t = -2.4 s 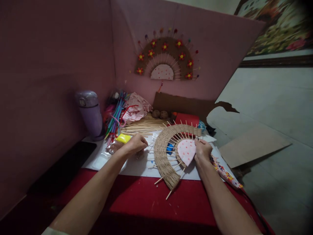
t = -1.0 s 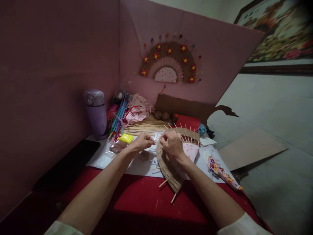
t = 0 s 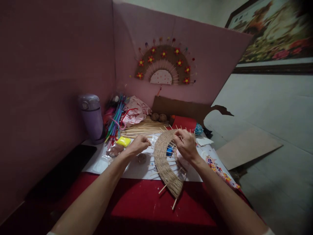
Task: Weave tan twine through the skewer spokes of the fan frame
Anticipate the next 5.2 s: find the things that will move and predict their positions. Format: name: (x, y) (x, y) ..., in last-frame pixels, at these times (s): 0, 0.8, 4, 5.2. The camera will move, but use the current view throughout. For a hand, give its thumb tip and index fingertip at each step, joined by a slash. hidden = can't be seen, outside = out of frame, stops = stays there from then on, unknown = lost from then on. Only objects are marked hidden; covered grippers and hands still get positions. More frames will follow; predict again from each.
twine-woven fan frame with skewer spokes: (172, 155) (173, 153) (185, 140) (192, 134)
left hand: (150, 145)/(150, 146) (153, 150)/(151, 152) (165, 146)/(166, 143) (164, 150)/(169, 148)
right hand: (175, 136)/(174, 140) (192, 156)/(193, 159) (197, 139)/(193, 138) (208, 138)/(205, 136)

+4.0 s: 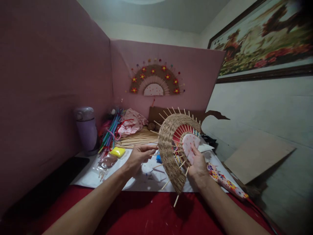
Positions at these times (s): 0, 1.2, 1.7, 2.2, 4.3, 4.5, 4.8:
twine-woven fan frame with skewer spokes: (179, 145) (185, 138) (185, 139) (185, 140) (191, 138) (193, 138) (195, 138)
left hand: (156, 151)/(158, 149) (155, 156)/(161, 154) (161, 160)/(161, 161) (160, 160)/(167, 157) (170, 175)/(171, 175) (169, 176)/(175, 170) (168, 175)/(174, 170)
right hand: (190, 143)/(187, 142) (201, 141)/(199, 140) unknown

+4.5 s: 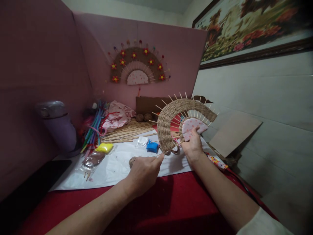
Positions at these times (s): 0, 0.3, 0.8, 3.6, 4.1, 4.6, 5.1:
twine-woven fan frame with skewer spokes: (180, 124) (181, 123) (176, 125) (166, 131) stops
left hand: (159, 163)/(164, 156) (157, 163)/(163, 157) (153, 158)/(161, 154) (146, 146)/(142, 149) (143, 145)/(143, 145) (143, 144)/(144, 145) (143, 142)/(142, 144)
right hand: (197, 125)/(190, 123) (199, 125)/(190, 122) (192, 124)/(185, 122) (180, 129)/(178, 128) stops

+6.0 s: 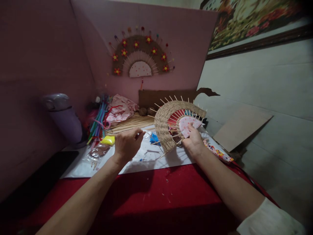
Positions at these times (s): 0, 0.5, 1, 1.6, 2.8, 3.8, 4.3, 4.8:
twine-woven fan frame with skewer spokes: (175, 124) (171, 123) (170, 126) (166, 128) (164, 129) (162, 133) (161, 134) (159, 134)
left hand: (144, 133)/(142, 134) (148, 135)/(144, 137) (146, 134)/(139, 137) (147, 136)/(141, 136) (144, 134)/(144, 137) (141, 133)/(137, 133) (140, 137)/(140, 138) (138, 138)/(142, 134)
right hand: (188, 123)/(183, 121) (183, 124)/(180, 121) (182, 124)/(179, 122) (178, 125)/(175, 123) (176, 126)/(172, 123) (173, 128)/(168, 126) (172, 128)/(171, 127) (176, 121)/(183, 116)

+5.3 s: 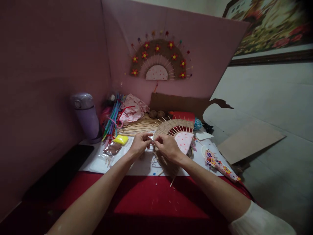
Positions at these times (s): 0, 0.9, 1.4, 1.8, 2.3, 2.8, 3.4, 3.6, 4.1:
left hand: (155, 142)/(155, 135) (153, 143)/(156, 134) (151, 142)/(157, 133) (150, 141)/(154, 135) (150, 139)/(155, 136) (145, 135)/(147, 132) (151, 140)/(151, 142) (151, 140)/(152, 142) (137, 128)/(140, 130)

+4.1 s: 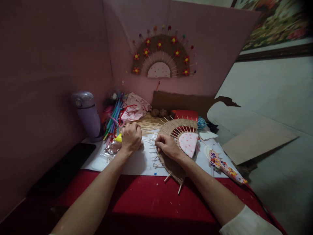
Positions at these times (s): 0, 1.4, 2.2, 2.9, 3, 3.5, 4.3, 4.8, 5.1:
left hand: (138, 127)/(141, 129) (153, 138)/(152, 142) (152, 140)/(153, 143) (170, 173)/(171, 173) (149, 148)/(149, 144) (140, 131)/(139, 131) (138, 123)/(135, 122) (155, 137)/(157, 137) (156, 139)/(156, 140)
right hand: (157, 143)/(157, 143) (157, 142)/(157, 142) (158, 142)/(157, 143) (156, 141)/(157, 144) (157, 139)/(158, 140) (162, 134)/(161, 133) (162, 136)/(161, 133) (160, 138)/(160, 131) (159, 139)/(157, 137)

